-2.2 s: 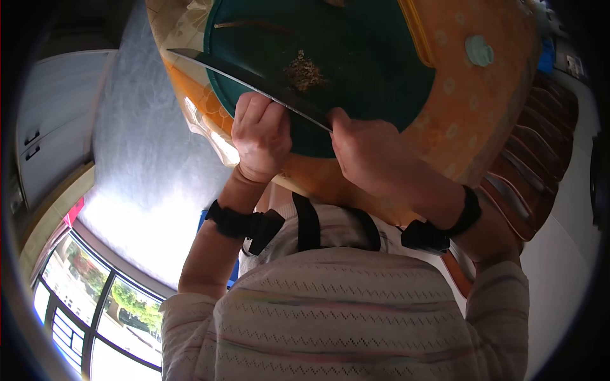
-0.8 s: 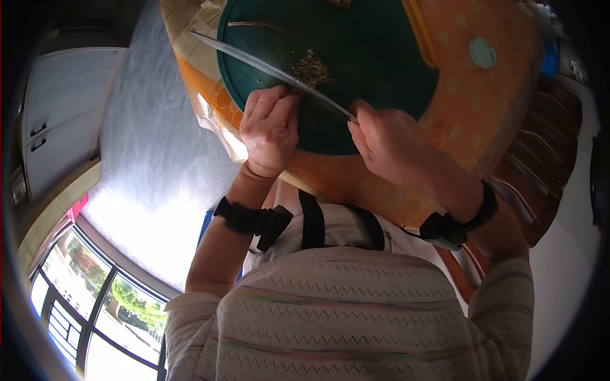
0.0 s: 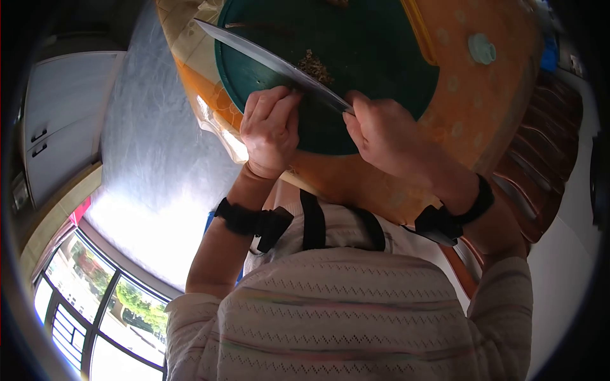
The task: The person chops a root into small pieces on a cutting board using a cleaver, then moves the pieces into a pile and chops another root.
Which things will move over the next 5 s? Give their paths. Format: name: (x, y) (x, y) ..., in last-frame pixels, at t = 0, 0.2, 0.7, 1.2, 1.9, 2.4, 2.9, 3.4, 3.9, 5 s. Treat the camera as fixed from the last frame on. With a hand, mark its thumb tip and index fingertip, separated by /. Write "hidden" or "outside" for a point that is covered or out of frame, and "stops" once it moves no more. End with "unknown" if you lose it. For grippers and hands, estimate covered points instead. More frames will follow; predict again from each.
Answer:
steel cleaver: (280, 66) (278, 72) (267, 78) (279, 71) (281, 63) (278, 66) (277, 67) (267, 71) (276, 66) (278, 60)
right hand: (349, 123)/(357, 121) (350, 123)/(359, 120) (345, 127)/(346, 121) (347, 124)/(354, 119) (345, 119)/(354, 120) (343, 116)/(350, 112) (343, 119)/(348, 114) (340, 127)/(340, 119) (346, 125)/(350, 123) (342, 120)/(349, 119)

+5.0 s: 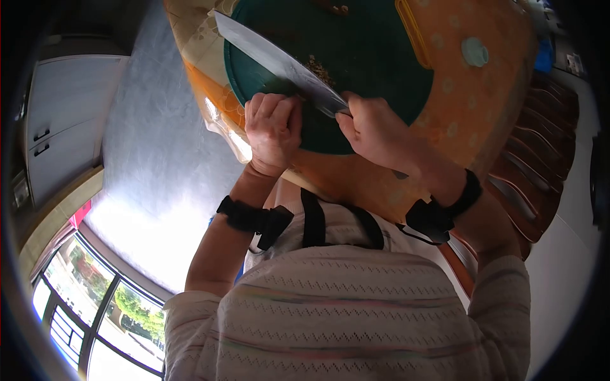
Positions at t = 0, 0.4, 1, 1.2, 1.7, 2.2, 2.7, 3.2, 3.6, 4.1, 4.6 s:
steel cleaver: (283, 65) (281, 69) (266, 86) (281, 71) (274, 79) (276, 69) (276, 78) (265, 85) (274, 76) (277, 76) (278, 71)
right hand: (342, 120)/(349, 119) (345, 120)/(353, 121) (338, 132)/(339, 126) (339, 118)/(346, 116) (346, 133)/(346, 128) (337, 118)/(340, 115) (338, 124)/(346, 122) (334, 126)/(338, 123) (347, 130)/(346, 128) (340, 124)/(346, 119) (338, 121)/(347, 123)

